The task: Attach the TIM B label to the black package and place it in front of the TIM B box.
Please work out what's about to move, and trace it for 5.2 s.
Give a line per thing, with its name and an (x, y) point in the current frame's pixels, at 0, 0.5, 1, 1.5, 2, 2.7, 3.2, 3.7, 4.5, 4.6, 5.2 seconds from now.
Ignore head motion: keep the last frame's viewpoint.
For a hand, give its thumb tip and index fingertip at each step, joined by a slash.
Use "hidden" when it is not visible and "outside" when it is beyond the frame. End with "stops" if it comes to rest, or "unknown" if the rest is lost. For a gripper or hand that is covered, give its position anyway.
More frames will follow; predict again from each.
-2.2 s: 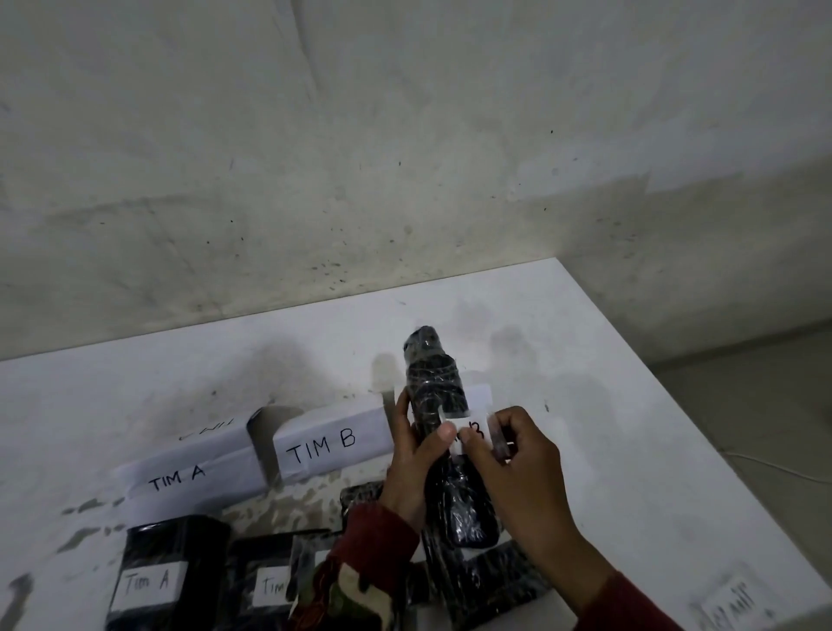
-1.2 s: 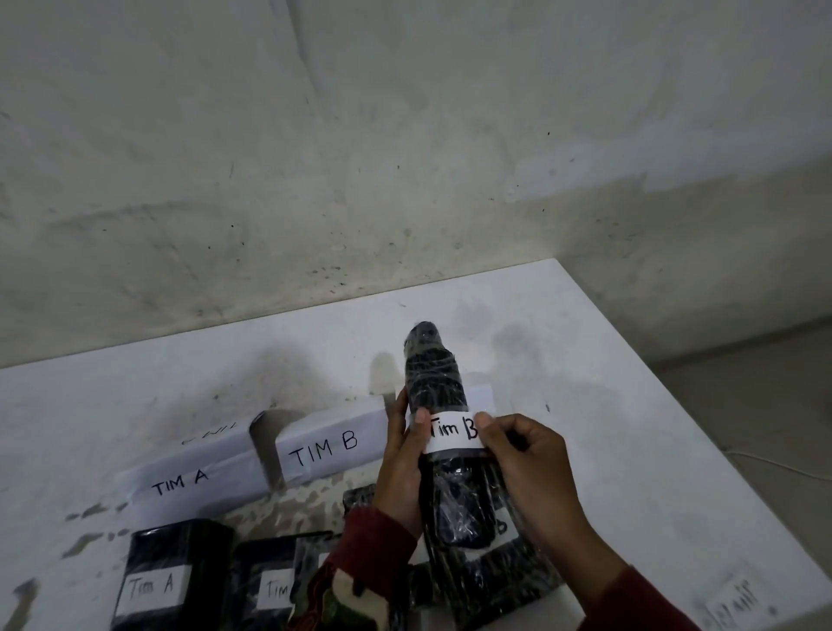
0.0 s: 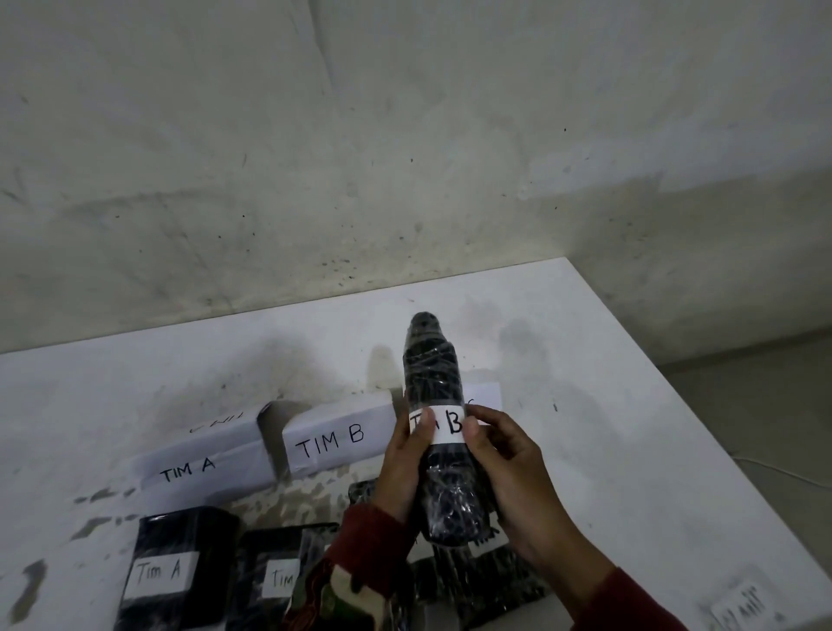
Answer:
bottle-shaped black package: (439, 429) (441, 439) (457, 438) (455, 439) (411, 473) (272, 562) (264, 563) (277, 507) stops
small rounded black package: hidden hidden hidden hidden outside outside outside outside outside outside (30, 440)
thin-lettered Tim B label: (437, 424) (438, 441) (455, 440) (454, 442) (405, 479) (244, 571) (216, 575) (227, 574) stops
left hand: (430, 407)/(457, 405) (415, 416)/(448, 411) (457, 432)/(430, 381) (447, 439)/(440, 398) (391, 446)/(405, 432) (231, 537)/(240, 508) (171, 543)/(185, 515) (79, 512)/(88, 497) outside outside (49, 453)/(5, 415)
right hand: (465, 425)/(453, 408) (461, 418)/(450, 418) (478, 419)/(469, 432) (476, 423)/(472, 436) (419, 460)/(418, 464) (245, 550)/(259, 538) (220, 539)/(258, 517) (86, 525)/(117, 496) (21, 466)/(49, 448) (22, 463)/(47, 445) (42, 443)/(53, 418)

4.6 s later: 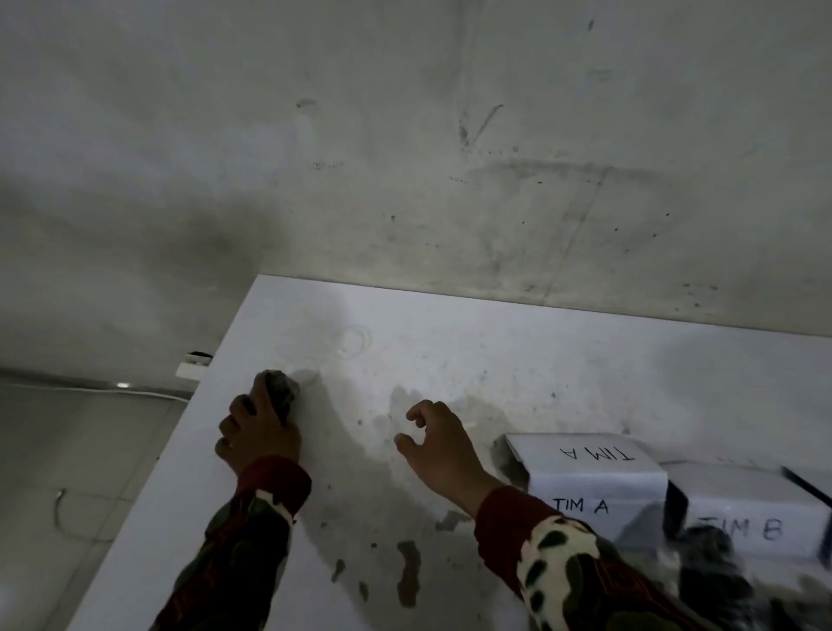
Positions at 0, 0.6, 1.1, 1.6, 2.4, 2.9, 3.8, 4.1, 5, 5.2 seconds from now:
small rounded black package: (272, 399) (441, 421) outside outside outside outside outside outside outside outside
left hand: (288, 423)/(254, 378) (458, 442)/(415, 383) outside/(803, 441) outside outside outside outside outside outside outside
right hand: (396, 429)/(405, 411) (472, 436)/(466, 404) outside outside outside outside outside outside outside outside

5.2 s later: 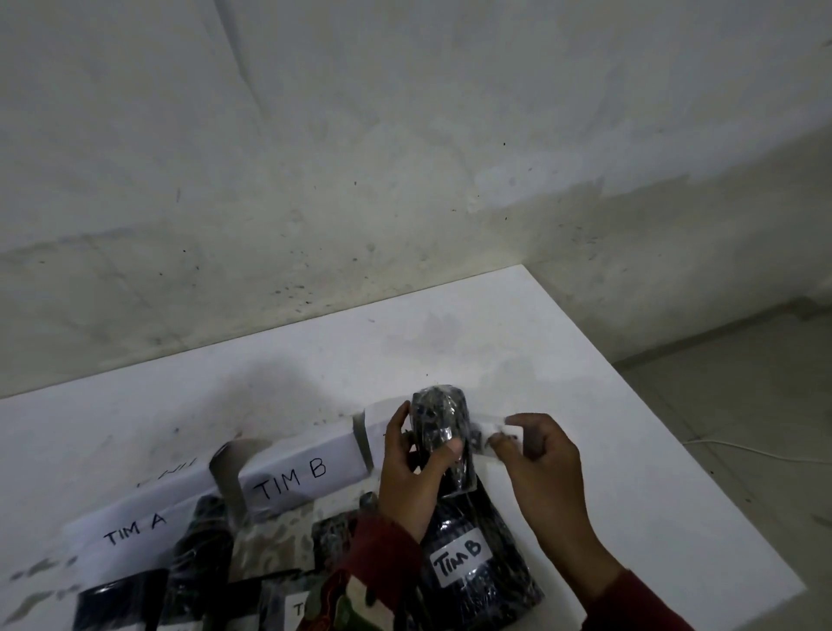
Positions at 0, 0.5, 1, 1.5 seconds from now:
bold-lettered TIM B label: (498, 438) (491, 431) (490, 430) (478, 429)
right hand: (491, 433)/(498, 430) (478, 424)/(477, 430) (483, 425)/(500, 459) (469, 428)/(476, 462)

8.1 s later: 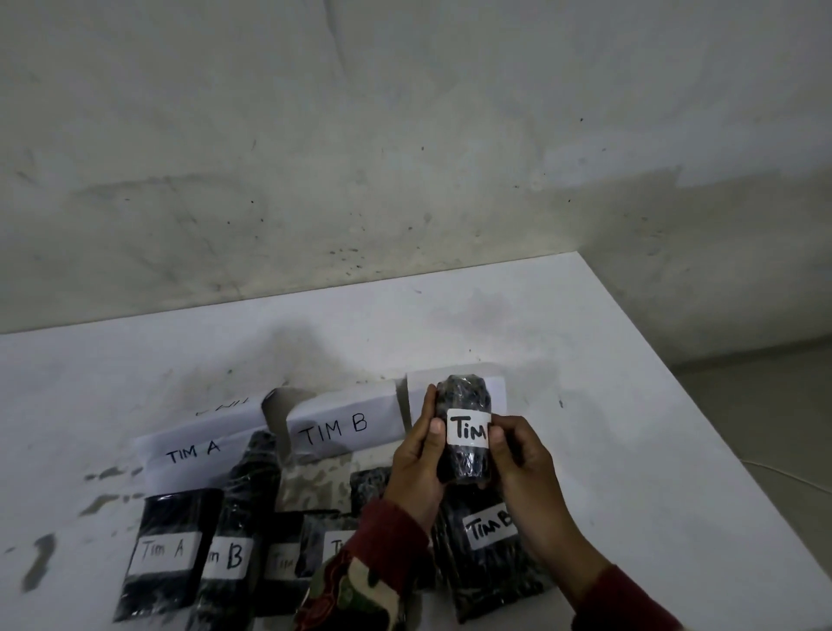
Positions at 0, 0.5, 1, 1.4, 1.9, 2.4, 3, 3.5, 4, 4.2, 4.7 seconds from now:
bottle-shaped black package: (237, 540) (237, 540) (237, 540) (238, 532) (186, 521) (140, 424) (183, 337) (208, 331) (290, 313) (307, 318) (311, 325)
small rounded black package: (465, 428) (424, 453) (357, 479) (317, 495) (266, 478) (206, 396) (235, 324) (259, 318) (329, 303) (342, 308) (345, 310)
bold-lettered TIM B label: (469, 428) (433, 456) (368, 481) (324, 493) (272, 476) (211, 385) (234, 318) (256, 318) (328, 299) (340, 305) (343, 307)
thin-lettered Tim B label: (227, 557) (227, 557) (227, 557) (199, 516) (164, 467) (130, 420) (186, 338) (210, 332) (291, 314) (309, 319) (315, 324)
right hand: (487, 425)/(475, 424) (409, 454)/(427, 439) (335, 484)/(353, 469) (290, 495)/(313, 476) (248, 478)/(266, 468) (179, 390)/(206, 384) (208, 332)/(243, 315) (228, 338)/(275, 301) (312, 302)/(336, 296) (321, 307)/(351, 303) (328, 303)/(368, 302)

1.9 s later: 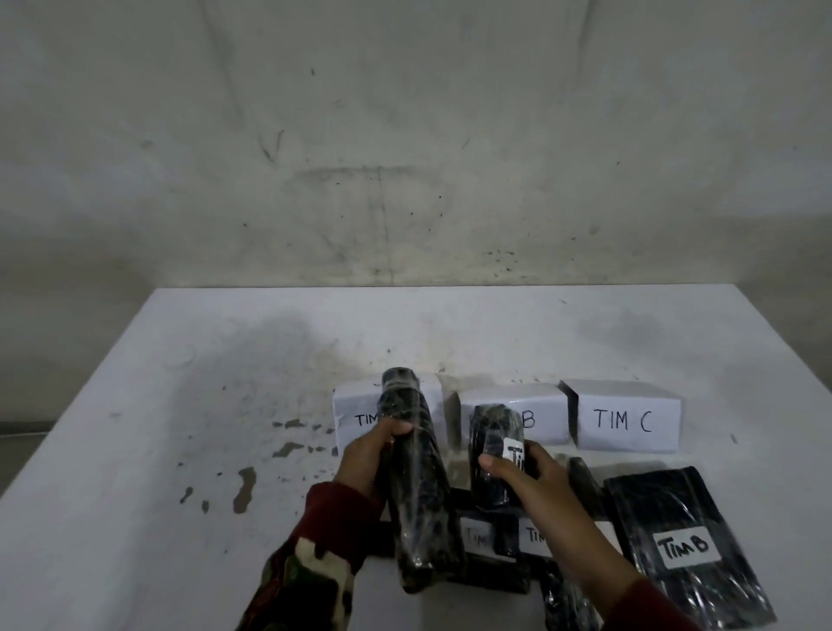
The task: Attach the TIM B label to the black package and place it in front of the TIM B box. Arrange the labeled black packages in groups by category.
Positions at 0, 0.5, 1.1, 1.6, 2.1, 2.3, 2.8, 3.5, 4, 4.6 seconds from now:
bottle-shaped black package: (416, 479) (367, 385) (370, 315) (393, 314) (457, 309) (466, 316) (467, 324) (463, 315) stops
small rounded black package: (497, 454) (424, 370) (412, 310) (437, 308) (489, 303) (496, 310) stops
bold-lettered TIM B label: (514, 453) (435, 361) (416, 304) (438, 306) (492, 298) (498, 305) stops
thin-lettered Tim B label: (380, 426) (354, 379) (370, 314) (392, 312) (455, 306) (465, 313) (470, 318) (462, 315) stops
left hand: (412, 432)/(421, 436) (367, 334)/(352, 338) (372, 287)/(358, 286) (393, 285)/(385, 287) (460, 281)/(446, 285) (472, 289)/(453, 291) (473, 298)/(438, 297) (449, 311)/(430, 302) (434, 372)/(425, 353) (385, 460)/(374, 428)
right hand: (482, 450)/(497, 444) (408, 360)/(417, 359) (391, 311)/(415, 301) (411, 319)/(448, 292) (474, 297)/(494, 295) (478, 303)/(502, 303) (488, 300)/(518, 305) (503, 317)/(522, 314) (479, 382)/(494, 372) (431, 460)/(435, 439)

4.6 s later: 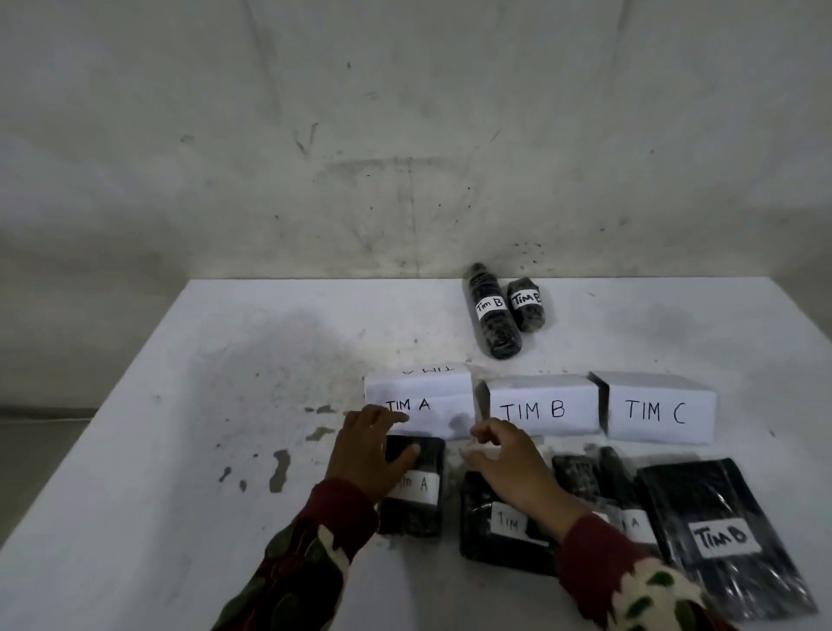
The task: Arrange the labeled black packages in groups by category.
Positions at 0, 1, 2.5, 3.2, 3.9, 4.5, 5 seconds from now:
black box package labeled Tim A: (412, 485) (424, 493) (400, 344) (414, 309) stops
black box package labeled Tim C: (507, 523) (507, 523) (493, 370) (510, 323) (627, 313) (618, 302) (636, 302)
small flat package labeled Tim C: hidden (602, 513) hidden hidden hidden hidden (623, 534)
left hand: (418, 444)/(406, 413) (445, 547)/(433, 431) (410, 391)/(385, 306) (427, 338)/(410, 279) (544, 324)/(542, 299) (566, 345)/(568, 327) (617, 425)/(609, 415)
right hand: (463, 445)/(467, 425) (573, 533)/(570, 451) (492, 419)/(516, 335) (501, 364)/(533, 302) (628, 352)/(646, 299) (630, 333)/(631, 285) (693, 420)/(691, 399)

